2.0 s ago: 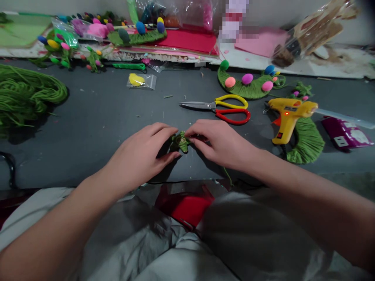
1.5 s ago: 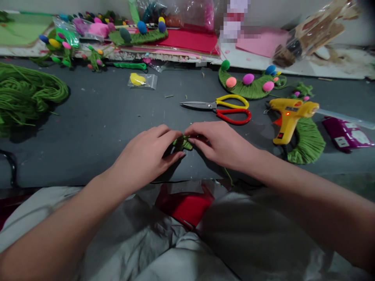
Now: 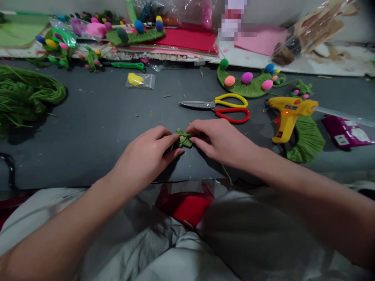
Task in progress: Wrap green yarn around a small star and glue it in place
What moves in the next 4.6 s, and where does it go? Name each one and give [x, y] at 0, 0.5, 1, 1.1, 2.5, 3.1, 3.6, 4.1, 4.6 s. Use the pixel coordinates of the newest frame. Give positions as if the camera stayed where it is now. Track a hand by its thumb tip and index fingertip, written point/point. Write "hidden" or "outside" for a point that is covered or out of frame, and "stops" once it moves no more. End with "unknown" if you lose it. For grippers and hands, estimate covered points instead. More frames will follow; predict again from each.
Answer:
small green yarn-wrapped star: [183, 140] [183, 139] [182, 142] [182, 143] [182, 145] [183, 146] [183, 149] stops
left hand: [181, 150]/[178, 140] [185, 155]/[178, 137] [181, 154]/[182, 132] [181, 153]/[181, 135] [179, 156]/[182, 134] [184, 155]/[175, 146] [182, 162]/[177, 144] [179, 151]/[179, 142] [180, 144]/[175, 149]
right hand: [194, 139]/[188, 139] [193, 137]/[189, 139] [191, 138]/[187, 140] [191, 140]/[187, 141] [193, 148]/[188, 148] [192, 147]/[190, 147] [192, 147]/[190, 147] stops

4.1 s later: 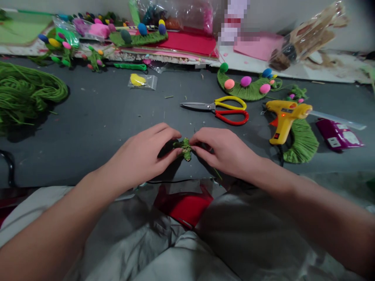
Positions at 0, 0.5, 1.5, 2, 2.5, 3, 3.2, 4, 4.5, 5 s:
left hand: [180, 150]/[181, 142] [182, 144]/[176, 149] [181, 156]/[185, 154] [183, 153]/[185, 149] [181, 158]/[185, 150] [180, 160]/[185, 150] [182, 161]/[187, 149] [181, 160]/[186, 149] [182, 160]/[188, 148] [174, 175]/[180, 130]
right hand: [196, 148]/[191, 148] [194, 149]/[189, 149] [196, 148]/[189, 146] [199, 151]/[191, 150] [199, 151]/[191, 150] [198, 149]/[191, 149] [197, 148]/[191, 150] [200, 152]/[191, 149] [209, 149]/[202, 151] [207, 149]/[199, 151]

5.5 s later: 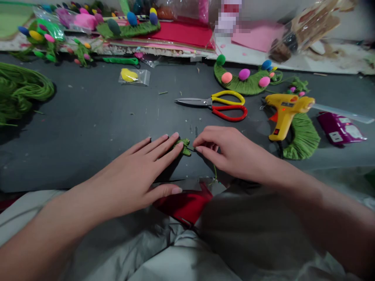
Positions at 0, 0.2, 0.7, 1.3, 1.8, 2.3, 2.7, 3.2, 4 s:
small green yarn-wrapped star: [182, 147] [182, 147] [182, 147] [182, 147] [183, 144] [185, 145] [185, 141] [184, 143] [183, 139]
left hand: [177, 189]/[185, 144] [176, 190]/[182, 137] [174, 192]/[178, 135] [177, 170]/[177, 124] [177, 156]/[178, 118] [184, 158]/[186, 120] [189, 148]/[184, 125] [191, 151]/[189, 134] [184, 141]/[180, 130]
right hand: [201, 148]/[194, 150] [201, 147]/[195, 151] [202, 147]/[196, 152] [202, 148]/[194, 152] [197, 144]/[190, 148] [194, 138]/[192, 141] [194, 138]/[192, 141] [195, 143]/[194, 146] [191, 147]/[200, 149]

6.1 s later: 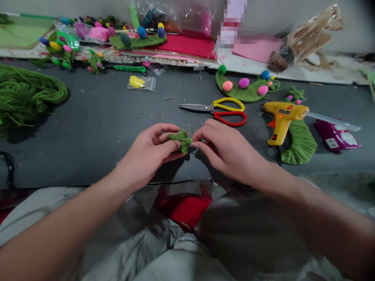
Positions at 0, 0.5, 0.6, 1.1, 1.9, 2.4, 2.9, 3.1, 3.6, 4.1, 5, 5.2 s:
small green yarn-wrapped star: [182, 140] [184, 146] [184, 146] [185, 143] [185, 144] [185, 144] [185, 144] [184, 143] [171, 128] [155, 113] [158, 117] [158, 117]
scissors with red and yellow handles: [213, 110] [213, 110] [213, 110] [213, 110] [213, 110] [213, 110] [213, 110] [213, 110] [214, 110] [226, 111] [208, 128] [207, 128]
left hand: [185, 141]/[180, 131] [194, 152]/[190, 136] [194, 150]/[190, 137] [195, 148]/[189, 136] [190, 148]/[187, 136] [190, 147]/[186, 135] [190, 146]/[185, 135] [188, 145]/[185, 135] [172, 136]/[179, 122] [157, 125]/[166, 106] [156, 124]/[165, 111] [156, 124]/[165, 111]
right hand: [198, 143]/[195, 146] [191, 141]/[192, 146] [190, 141]/[194, 146] [190, 142]/[194, 148] [197, 147]/[193, 149] [198, 148]/[195, 149] [197, 145]/[194, 146] [221, 121]/[216, 115] [229, 121]/[227, 114] [229, 124]/[248, 118] [220, 137]/[230, 130] [219, 137]/[229, 131]

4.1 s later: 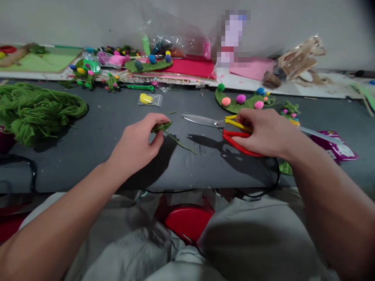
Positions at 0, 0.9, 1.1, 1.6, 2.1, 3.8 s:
small green yarn-wrapped star: [162, 126] [165, 129] [165, 130] [173, 138] [187, 158] [193, 152]
scissors with red and yellow handles: [224, 125] [209, 139] [208, 140] [215, 125] stops
left hand: [163, 137]/[172, 121] [162, 136]/[171, 125] [162, 136]/[171, 125] [174, 140]/[173, 130] [194, 158]/[191, 147] [189, 155]/[191, 145]
right hand: [227, 136]/[244, 131] [220, 147]/[229, 142] [219, 148]/[228, 143] [223, 134]/[228, 131] [195, 158]/[191, 158] unknown

